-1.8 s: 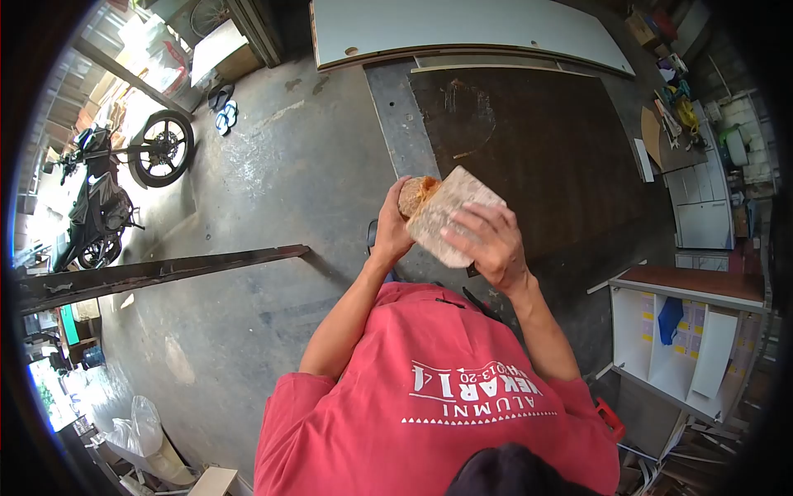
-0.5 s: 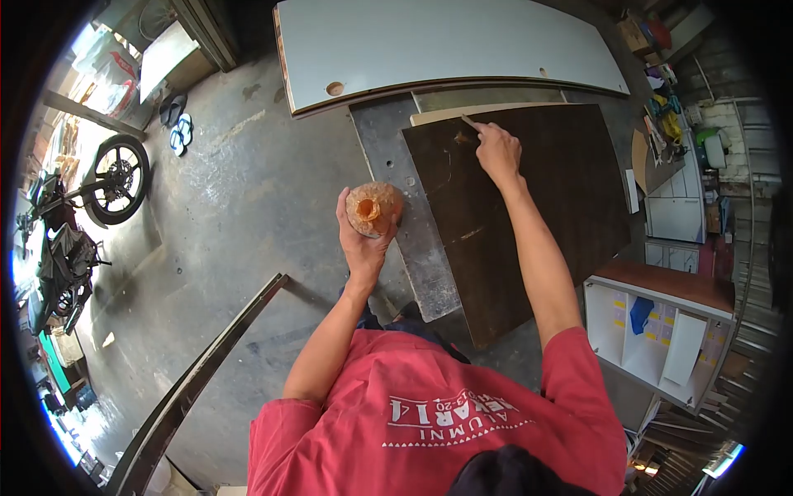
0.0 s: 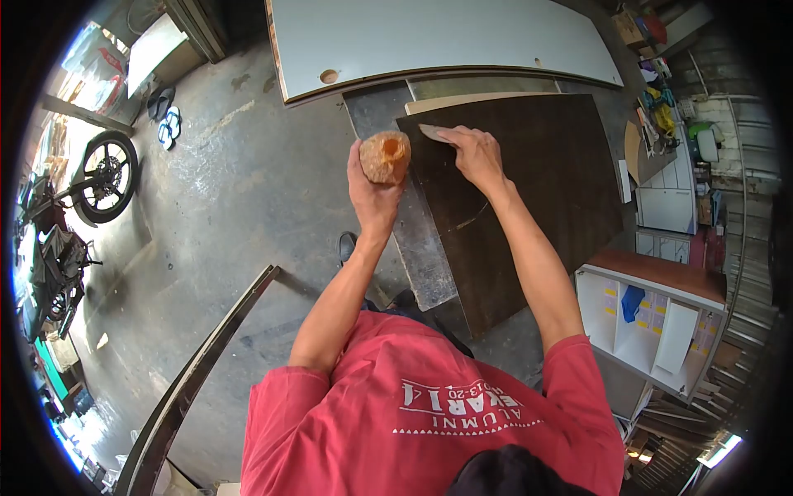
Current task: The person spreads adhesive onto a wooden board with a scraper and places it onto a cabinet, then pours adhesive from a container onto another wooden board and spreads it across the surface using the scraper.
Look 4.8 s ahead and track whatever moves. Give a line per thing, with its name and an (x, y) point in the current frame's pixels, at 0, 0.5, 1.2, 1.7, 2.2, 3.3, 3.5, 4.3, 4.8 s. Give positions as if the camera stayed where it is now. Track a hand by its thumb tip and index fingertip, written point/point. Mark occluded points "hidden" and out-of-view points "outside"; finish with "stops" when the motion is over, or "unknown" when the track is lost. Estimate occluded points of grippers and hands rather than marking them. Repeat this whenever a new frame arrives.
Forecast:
orange adhesive bottle: (384, 159) (385, 154) (385, 154) (385, 154) (385, 154) (385, 154) (385, 154) (432, 187) (434, 210)
flat glue-stained scraper: (436, 133) (471, 159) (482, 210) (491, 279) (498, 336) (530, 223) (491, 167) (548, 249) (535, 243)
left hand: (402, 171)/(357, 141) (405, 196)/(355, 161) (456, 264)/(429, 241) (456, 339)/(454, 325) (443, 338)/(441, 324) (380, 297)/(363, 276) (390, 237)/(345, 198) (434, 249)/(427, 169) (434, 277)/(428, 193)
right hand: (460, 140)/(445, 132) (494, 164)/(476, 159) (501, 209)/(486, 205) (510, 279)/(496, 277) (516, 335)/(503, 334) (543, 239)/(544, 220) (504, 186)/(503, 167) (572, 280)/(578, 266) (552, 260)/(554, 252)

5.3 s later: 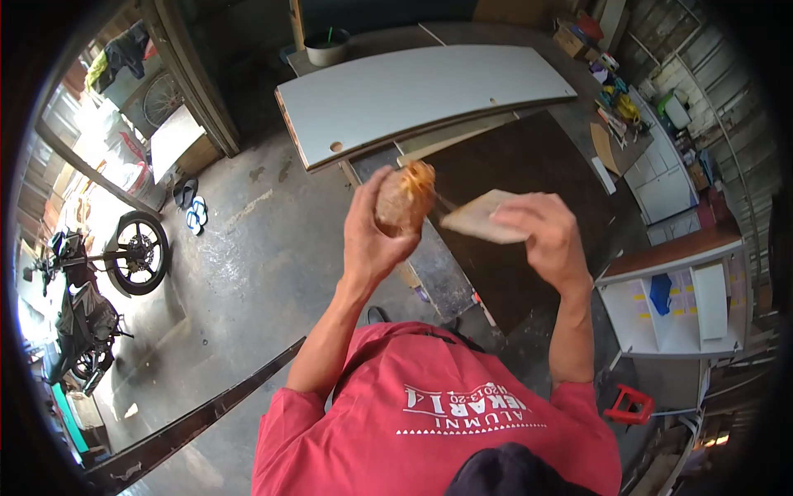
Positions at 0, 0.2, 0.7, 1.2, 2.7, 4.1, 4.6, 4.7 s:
orange adhesive bottle: (404, 198) (365, 185) (390, 189) stops
flat glue-stained scraper: (486, 217) (500, 212) (447, 206) (439, 165) (479, 254) (556, 259) (470, 152) (462, 134)
left hand: (415, 223)/(389, 170) (392, 203)/(350, 163) (404, 199)/(368, 177) (454, 252)/(427, 236) (521, 333)/(492, 334) (532, 338)/(514, 336) (525, 321)/(503, 331) (531, 317)/(509, 325)
right hand: (524, 223)/(504, 213) (521, 215)/(513, 207) (467, 206)/(455, 202) (457, 166)/(448, 163) (493, 242)/(482, 250) (568, 250)/(562, 264) (487, 148)/(471, 147) (476, 134)/(462, 130)

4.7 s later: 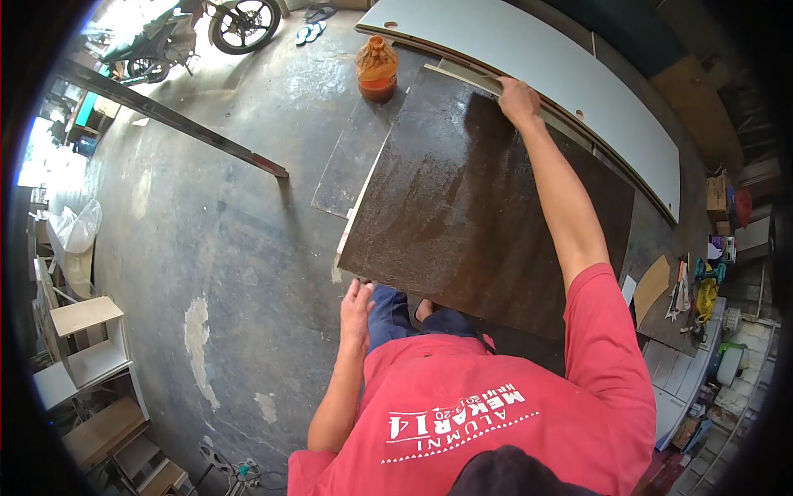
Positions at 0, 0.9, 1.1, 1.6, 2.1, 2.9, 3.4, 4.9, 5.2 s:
flat glue-stained scraper: (492, 79) (504, 245) (531, 154) (526, 141) (439, 103) (386, 154) (378, 274) (434, 282) (579, 281)
left hand: (368, 284)/(358, 276) (371, 283)/(370, 275) (351, 277)/(334, 268) (349, 273)/(329, 264) (355, 273)/(338, 263) (351, 278)/(332, 263) (343, 311)/(339, 296) (342, 271)/(340, 249) (339, 258)/(330, 234)
right hand: (506, 90)/(497, 78) (530, 249)/(512, 243) (543, 165)/(530, 155) (528, 153)/(516, 136) (446, 112)/(436, 107) (408, 158)/(394, 157) (399, 275)/(381, 277) (425, 299)/(435, 288) (569, 288)/(574, 285)

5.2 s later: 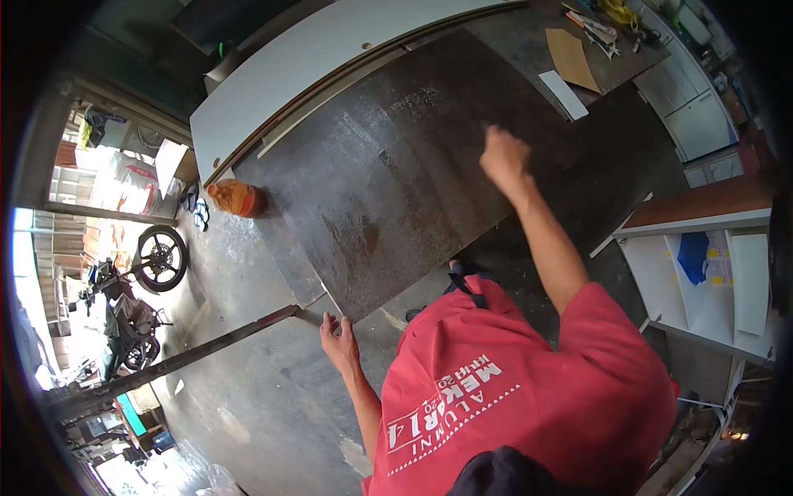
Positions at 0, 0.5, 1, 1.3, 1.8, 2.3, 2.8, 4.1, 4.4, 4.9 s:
flat glue-stained scraper: (491, 130) (449, 118) (413, 109) (395, 105) (230, 177) (209, 194) (214, 190) stops
large dark brown board: (409, 167) (409, 167) (409, 167) (409, 167) (409, 167) (419, 156) (407, 163) (439, 269) (409, 400) outside
left hand: (345, 318)/(326, 311) (346, 308)/(338, 306) (349, 310)/(336, 307) (358, 307)/(337, 303) (337, 318)/(329, 309) (313, 297)/(325, 282) (282, 262)/(308, 242) outside/(409, 476) outside outside
right hand: (493, 143)/(495, 137) (398, 171)/(399, 160) (378, 89)/(381, 91) (359, 101)/(360, 102) (224, 189)/(209, 188) (224, 239)/(202, 212) (531, 247)/(507, 243) (478, 354)/(461, 360) (460, 430)/(450, 430) (435, 494)/(443, 488)

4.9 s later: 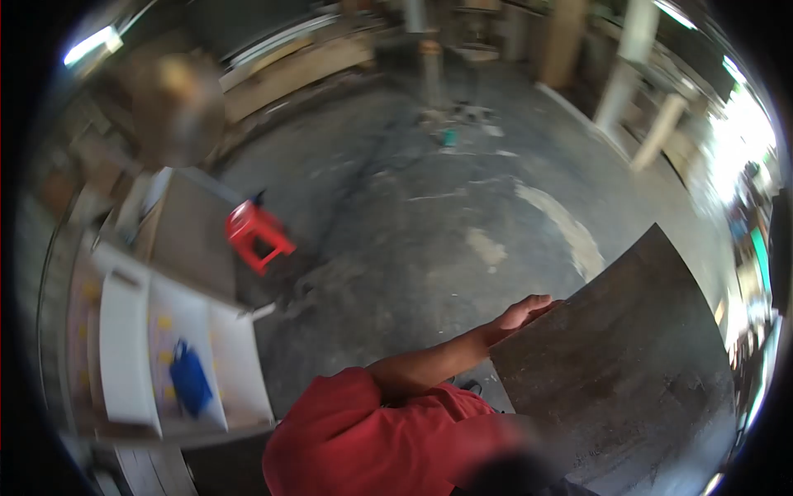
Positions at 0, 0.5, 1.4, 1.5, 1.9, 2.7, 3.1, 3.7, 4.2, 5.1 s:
large dark brown board: (626, 372) (507, 257) (121, 316) (102, 315) (45, 319) (63, 351) (63, 351) hidden hidden hidden
left hand: (547, 296)/(573, 306) (366, 309)/(392, 281) (83, 435)/(77, 405) unknown
right hand: (581, 400)/(568, 386) (529, 285)/(506, 286) (150, 212)/(137, 226) (118, 206)/(105, 220) (55, 224)/(43, 241) (87, 275)/(83, 287) (155, 413)/(160, 430) outside outside unknown

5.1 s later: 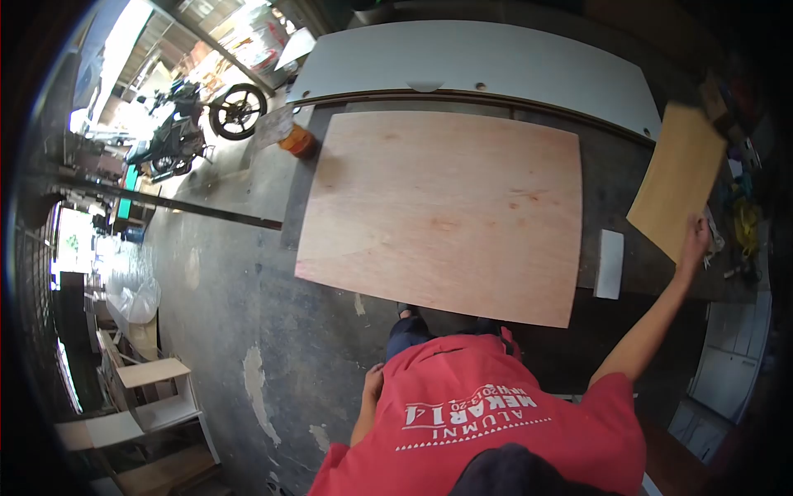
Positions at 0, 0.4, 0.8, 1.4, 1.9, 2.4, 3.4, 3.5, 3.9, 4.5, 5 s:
tan veneer offcut: (677, 180) (470, 154) (381, 239) (439, 293) (515, 312) (572, 317) (426, 175) (397, 134) (368, 232) (494, 311) (551, 332)
left hand: (384, 365)/(386, 360) (329, 324)/(328, 318) (316, 354)/(317, 351) (274, 233)/(278, 229) (422, 236)/(431, 213) (515, 145)/(508, 122) (319, 264)/(306, 244) (318, 275)/(304, 255) (306, 293)/(297, 270) (304, 247)/(304, 242) (301, 251)/(302, 243)
right hand: (689, 215)/(694, 206) (482, 168)/(486, 154) (378, 229)/(377, 217) (448, 298)/(457, 287) (520, 346)/(536, 337) (587, 342)/(596, 335) (438, 177)/(442, 167) (396, 152)/(402, 143) (368, 222)/(371, 214) (513, 324)/(519, 316) (554, 346)/(564, 339)

